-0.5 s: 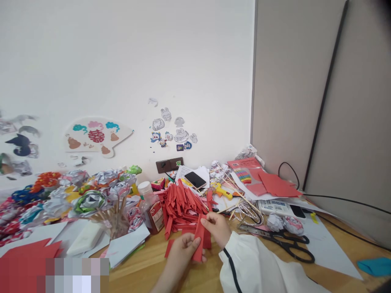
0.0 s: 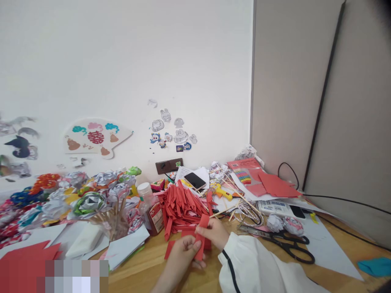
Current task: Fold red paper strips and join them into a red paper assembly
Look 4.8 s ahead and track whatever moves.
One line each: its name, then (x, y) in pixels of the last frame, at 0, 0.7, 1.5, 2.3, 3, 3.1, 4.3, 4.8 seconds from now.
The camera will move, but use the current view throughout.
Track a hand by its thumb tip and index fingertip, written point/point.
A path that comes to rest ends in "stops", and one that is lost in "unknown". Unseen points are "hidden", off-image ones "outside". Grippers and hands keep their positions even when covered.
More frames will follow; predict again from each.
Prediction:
red paper strip: (202, 236) (204, 239) (195, 241) (193, 242) (192, 244) (193, 244) (199, 254) (199, 254)
left hand: (202, 239)/(200, 249) (202, 241)/(198, 254) (197, 235)/(199, 226) (194, 234)/(196, 239) (195, 235)/(196, 239) (196, 235)/(197, 238) (192, 228)/(197, 235) (190, 226)/(197, 232)
right hand: (198, 230)/(198, 232) (206, 216)/(205, 222) (199, 222)/(196, 229) (198, 227)/(196, 232) (197, 234)/(197, 234) (197, 234)/(197, 235) (199, 232)/(194, 230) (199, 232)/(195, 230)

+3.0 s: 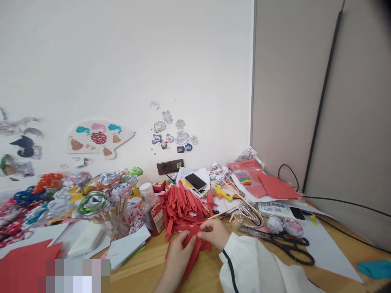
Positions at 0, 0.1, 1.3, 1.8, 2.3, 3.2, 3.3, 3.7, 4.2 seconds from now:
red paper strip: (193, 244) (194, 244) (199, 254) (200, 254) (199, 255) (202, 262) (204, 263) (201, 266) (201, 264)
left hand: (196, 235)/(197, 240) (197, 235)/(197, 239) (193, 228)/(197, 235) (191, 226)/(198, 232) (193, 229)/(198, 236) (197, 236)/(193, 247) (197, 237)/(194, 248) (197, 238)/(194, 249) (197, 241)/(196, 248)
right hand: (198, 234)/(198, 235) (197, 235)/(198, 235) (200, 232)/(195, 231) (199, 233)/(196, 231) (199, 233)/(198, 236) (197, 236)/(199, 237) (197, 236)/(199, 238) (197, 239)/(200, 243) (198, 240)/(198, 243)

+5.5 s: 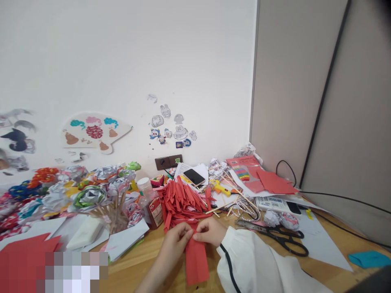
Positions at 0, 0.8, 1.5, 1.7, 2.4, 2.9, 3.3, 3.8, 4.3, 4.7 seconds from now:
red paper strip: (196, 257) (199, 260) (199, 260) (198, 258) (185, 229) (194, 229) (192, 231) stops
left hand: (193, 230)/(192, 238) (194, 231)/(193, 241) (193, 231)/(188, 242) (193, 230)/(188, 242) (174, 219)/(176, 218) (183, 231)/(191, 224) (194, 231)/(196, 232) (195, 230)/(195, 225) (196, 229)/(195, 224) (195, 229)/(195, 232)
right hand: (194, 237)/(197, 240) (194, 240)/(197, 242) (195, 237)/(197, 243) (195, 236)/(199, 243) (195, 245)/(187, 235) (199, 223)/(199, 222) (197, 230)/(195, 225) (199, 219)/(194, 225) (202, 213)/(194, 224) (198, 225)/(197, 226)

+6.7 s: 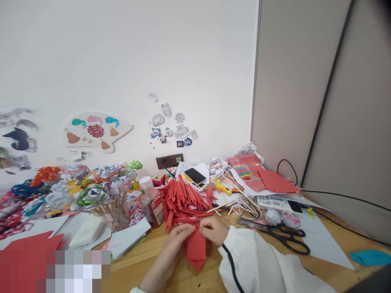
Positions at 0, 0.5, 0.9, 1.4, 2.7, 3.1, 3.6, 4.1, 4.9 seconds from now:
red paper strip: (196, 247) (200, 252) (201, 255) (204, 256) (205, 261) (205, 260) (205, 254) (205, 253) (204, 244)
left hand: (194, 226)/(195, 229) (197, 232)/(199, 236) (198, 238)/(198, 239) (199, 244)/(197, 244) (200, 248)/(195, 252) (199, 246)/(196, 249) (199, 236)/(194, 244) (199, 234)/(195, 242) (195, 227)/(194, 234)
right hand: (202, 230)/(205, 236) (202, 235)/(206, 240) (202, 236)/(204, 242) (201, 237)/(201, 243) (202, 242)/(203, 247) (202, 241)/(203, 247) (198, 240)/(200, 242) (199, 241)/(203, 241) (198, 232)/(201, 234)

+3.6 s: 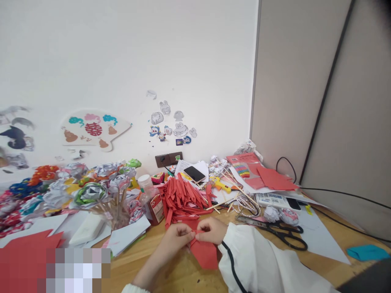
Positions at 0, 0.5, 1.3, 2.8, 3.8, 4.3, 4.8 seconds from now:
red paper strip: (203, 251) (204, 250) (203, 241) (193, 224) (197, 234) (197, 231) (193, 226)
left hand: (198, 233)/(193, 241) (198, 231)/(194, 240) (194, 224)/(193, 231) (190, 221)/(189, 219) (192, 228)/(194, 232) (193, 230)/(193, 233) (190, 222)/(191, 223)
right hand: (197, 237)/(199, 239) (198, 238)/(202, 238) (197, 230)/(200, 231) (201, 218)/(196, 216) (197, 228)/(197, 230) (202, 222)/(202, 224) (199, 218)/(197, 218)

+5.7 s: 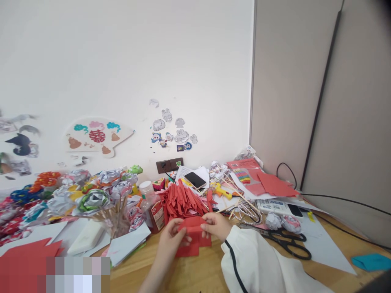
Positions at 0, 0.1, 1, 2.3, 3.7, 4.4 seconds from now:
left hand: (188, 227)/(183, 224) (190, 228)/(188, 229) (189, 225)/(190, 226) (192, 227)/(190, 233) (192, 232)/(190, 230) (190, 231)/(187, 235)

